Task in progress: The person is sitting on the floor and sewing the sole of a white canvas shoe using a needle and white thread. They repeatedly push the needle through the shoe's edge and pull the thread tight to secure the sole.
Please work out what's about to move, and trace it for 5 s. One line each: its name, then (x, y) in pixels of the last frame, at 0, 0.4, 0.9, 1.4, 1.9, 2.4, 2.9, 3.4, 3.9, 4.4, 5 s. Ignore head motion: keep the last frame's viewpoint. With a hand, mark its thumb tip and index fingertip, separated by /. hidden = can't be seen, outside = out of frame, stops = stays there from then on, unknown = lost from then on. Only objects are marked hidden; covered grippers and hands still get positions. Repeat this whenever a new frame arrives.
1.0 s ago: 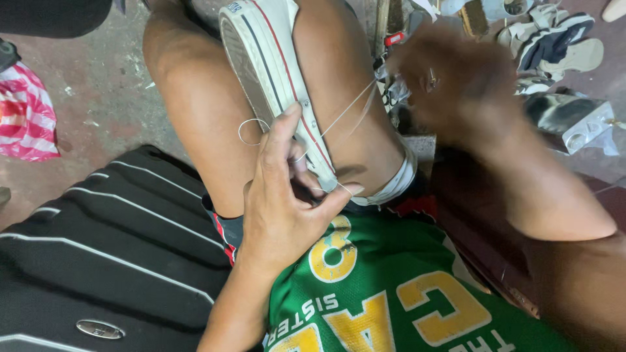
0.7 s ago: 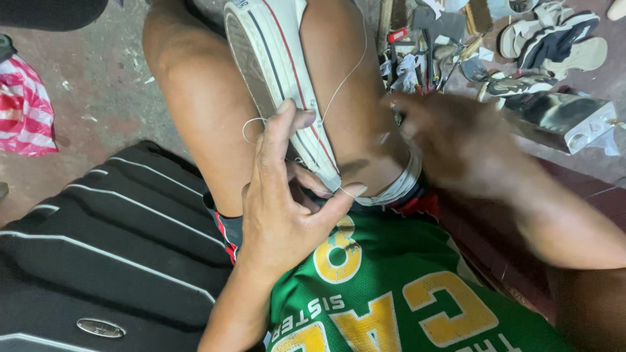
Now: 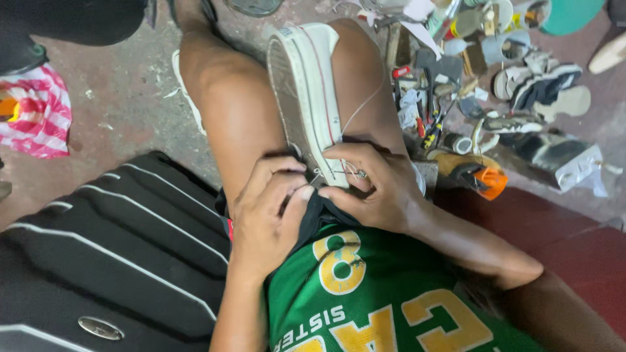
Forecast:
stitching awl needle: (352, 173) (346, 170) (346, 167) (348, 165) (349, 163) hidden hidden hidden hidden hidden (356, 159)
white thread: (315, 177) (304, 172) (270, 181) (304, 180) (300, 167) (359, 164) (305, 181) (304, 175) (308, 170) stops
left hand: (306, 190)/(300, 186) (310, 185)/(294, 172) (226, 177)/(201, 173) (314, 180)/(295, 182) (280, 166)/(270, 182) (317, 179)/(294, 172) (314, 182)/(283, 188) (316, 186)/(292, 165) (328, 183)/(302, 159) (332, 177)/(298, 158) (331, 171)/(299, 150)
right hand: (325, 193)/(332, 152) (320, 186)/(321, 151) (323, 183)/(321, 137) (341, 217)/(341, 128) (324, 195)/(330, 121) (378, 152)/(382, 167) (345, 146)/(351, 165) (367, 171)/(346, 159) (369, 172)/(342, 158) (375, 185)/(346, 158) (358, 160)/(340, 155)

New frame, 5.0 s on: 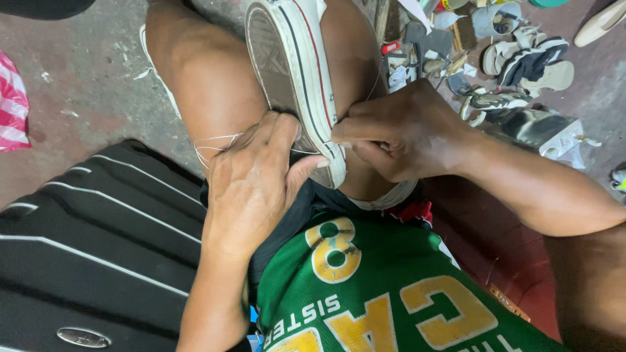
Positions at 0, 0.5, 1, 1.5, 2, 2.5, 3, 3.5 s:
stitching awl needle: (354, 144) (348, 150) (343, 145) (335, 145) (336, 147) (338, 144) (337, 146) (337, 150)
white thread: (305, 153) (302, 155) (286, 173) (310, 159) (311, 165) (281, 179) (309, 161) (314, 162)
left hand: (329, 157)/(293, 134) (326, 159)/(291, 135) (239, 175)/(250, 181) (299, 156)/(298, 148) (294, 156)/(284, 136) (234, 193)/(241, 187) (291, 154)/(299, 148) (300, 160)/(289, 151)
right hand: (356, 145)/(337, 140) (338, 143)/(349, 146) (345, 150)/(338, 141) (343, 153)/(341, 143) (344, 157)/(350, 145) (347, 151)/(349, 145) (348, 152)/(350, 145) (358, 166)/(357, 146)

